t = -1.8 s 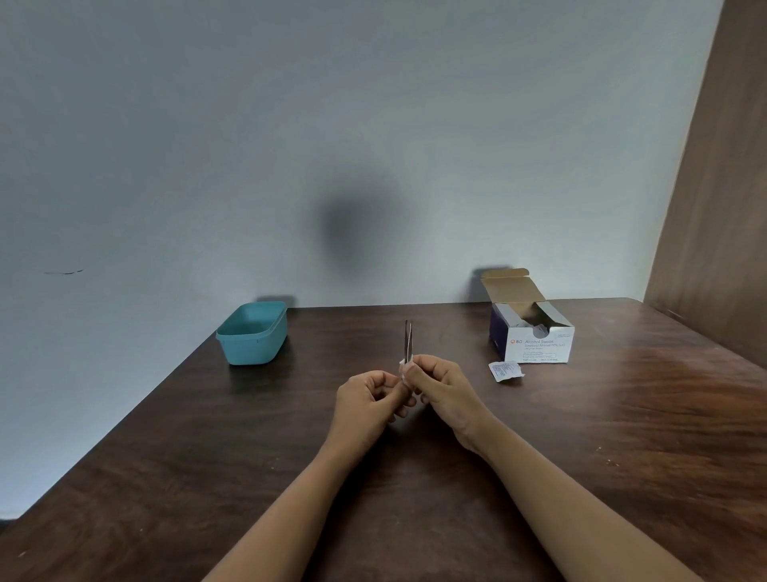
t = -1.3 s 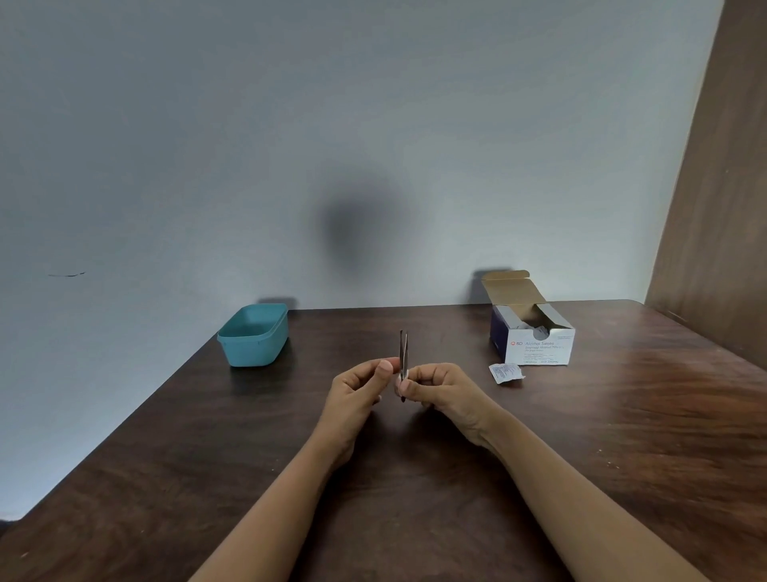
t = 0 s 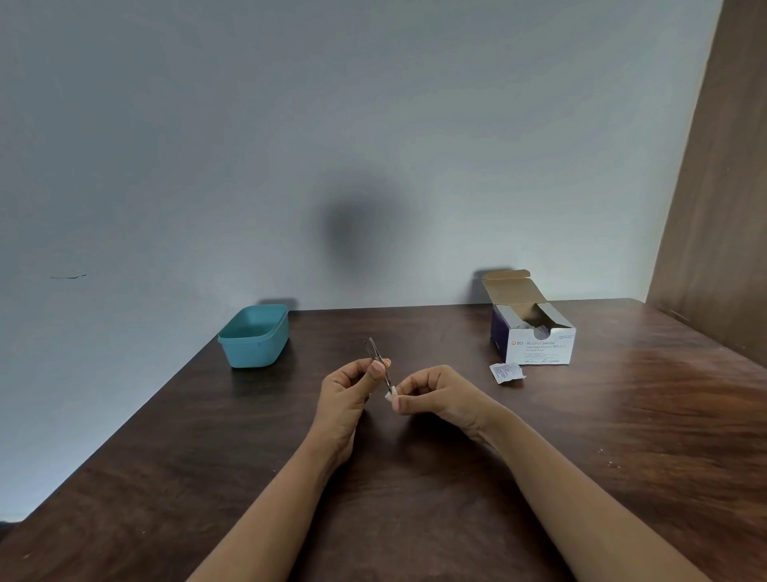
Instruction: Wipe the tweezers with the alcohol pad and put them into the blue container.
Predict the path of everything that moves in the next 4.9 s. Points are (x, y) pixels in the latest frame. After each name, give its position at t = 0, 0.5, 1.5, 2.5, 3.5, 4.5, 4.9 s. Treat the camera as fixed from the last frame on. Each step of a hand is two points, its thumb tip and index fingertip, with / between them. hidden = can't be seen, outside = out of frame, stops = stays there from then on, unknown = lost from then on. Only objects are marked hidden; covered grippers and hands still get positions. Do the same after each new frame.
metal tweezers: (382, 366) (375, 364) (409, 349) (415, 359) (418, 362) hidden hidden
small white alcohol pad: (392, 396) (388, 395) (407, 359) (418, 353) (455, 332) (336, 350) (336, 353)
left hand: (382, 365)/(387, 363) (378, 361)/(381, 359) (400, 372)/(402, 373) (418, 391)/(417, 397) (417, 391)/(414, 397) (232, 324)/(219, 313) (238, 325)/(235, 314)
right hand: (391, 408)/(388, 402) (389, 405)/(387, 404) (403, 363)/(398, 365) (413, 353)/(408, 356) (448, 332)/(448, 331) (332, 345)/(336, 353) (331, 346)/(337, 353)

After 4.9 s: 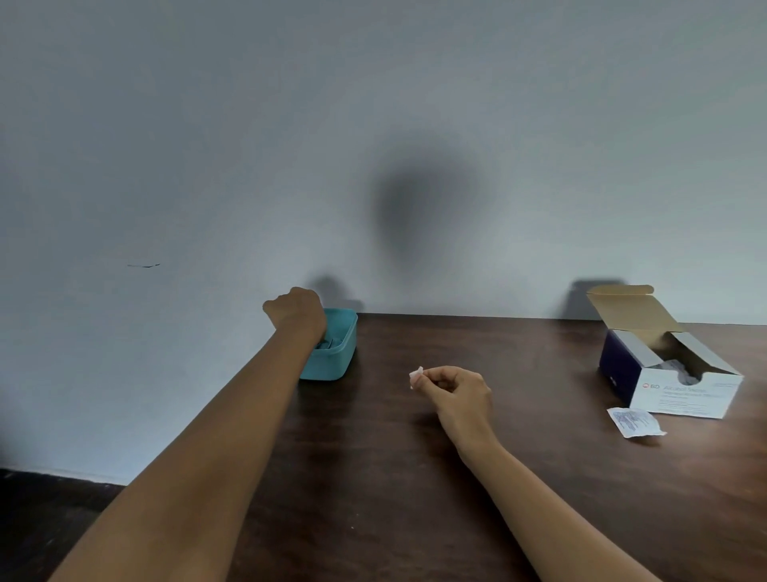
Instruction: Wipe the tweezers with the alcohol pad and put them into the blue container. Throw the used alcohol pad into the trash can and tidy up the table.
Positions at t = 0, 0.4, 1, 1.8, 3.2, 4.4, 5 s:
small white alcohol pad: (416, 377) (414, 377) (445, 365) (617, 412) hidden hidden hidden
torn white pad wrapper: (635, 422) (635, 422) (635, 422) hidden (599, 412) (601, 408) (595, 418)
left hand: (306, 332)/(303, 319) (304, 329)/(307, 325) (359, 302)/(342, 297) (552, 400)/(540, 408) (598, 410)/(611, 408) (603, 412)/(605, 405) (595, 418)/(610, 413)
right hand: (412, 369)/(416, 376) (410, 371)/(415, 376) (437, 365)/(440, 363) (610, 423)/(613, 412) (619, 417)/(619, 411) (607, 422)/(612, 403) (611, 422)/(608, 417)

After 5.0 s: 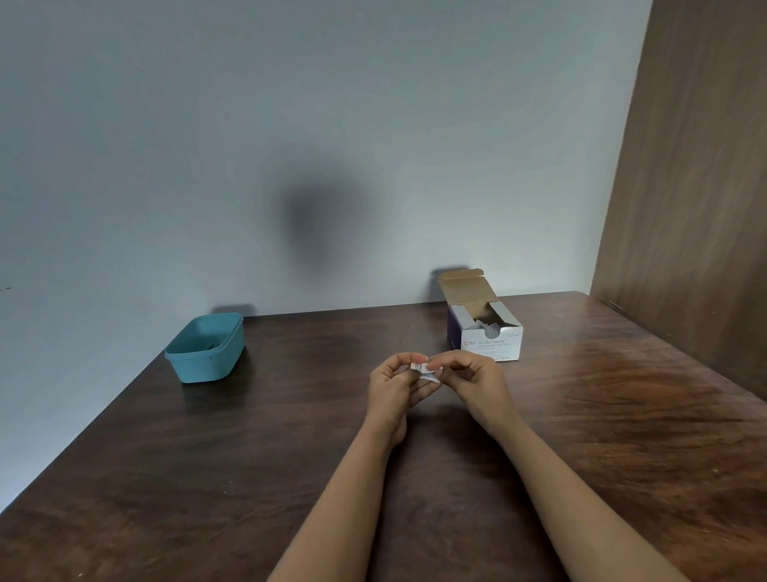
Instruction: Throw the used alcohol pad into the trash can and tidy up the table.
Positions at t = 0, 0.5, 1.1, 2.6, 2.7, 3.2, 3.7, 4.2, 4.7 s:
torn white pad wrapper: (425, 371) (428, 373) (433, 377) outside outside outside hidden hidden hidden
left hand: (423, 371)/(430, 365) (421, 365)/(423, 359) (422, 370)/(428, 369) (649, 535)/(680, 549) outside outside outside outside (491, 389)/(501, 393)
right hand: (435, 372)/(426, 367) (440, 373)/(426, 367) (435, 379)/(436, 372) outside outside outside outside outside (583, 376)/(580, 373)

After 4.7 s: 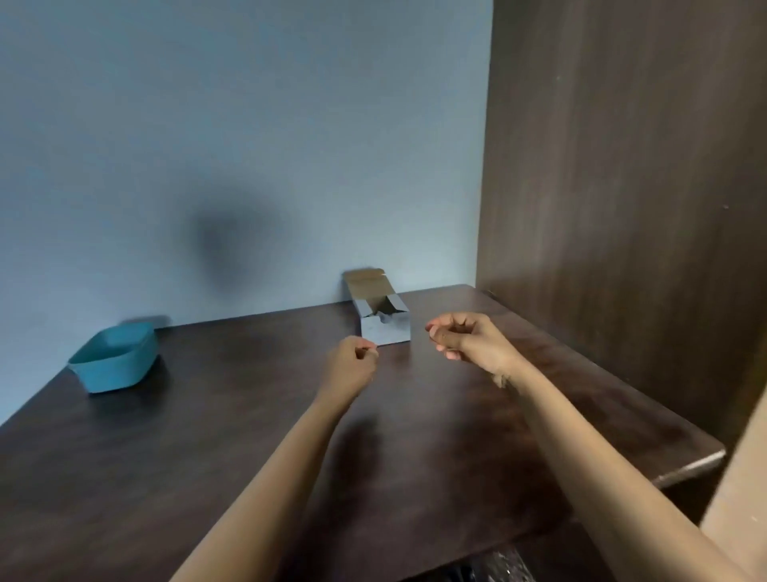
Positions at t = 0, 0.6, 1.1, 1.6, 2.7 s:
white and purple cardboard box: (381, 317) (381, 317) (378, 315) (382, 315) (361, 316)
left hand: (372, 356)/(379, 358) (363, 321)/(352, 302) (363, 321)/(359, 302) (368, 323)/(354, 285) (218, 343)/(193, 313)
right hand: (432, 335)/(429, 333) (420, 297)/(414, 305) (416, 264)/(391, 283) (398, 278)/(387, 287) (365, 340)/(376, 307)

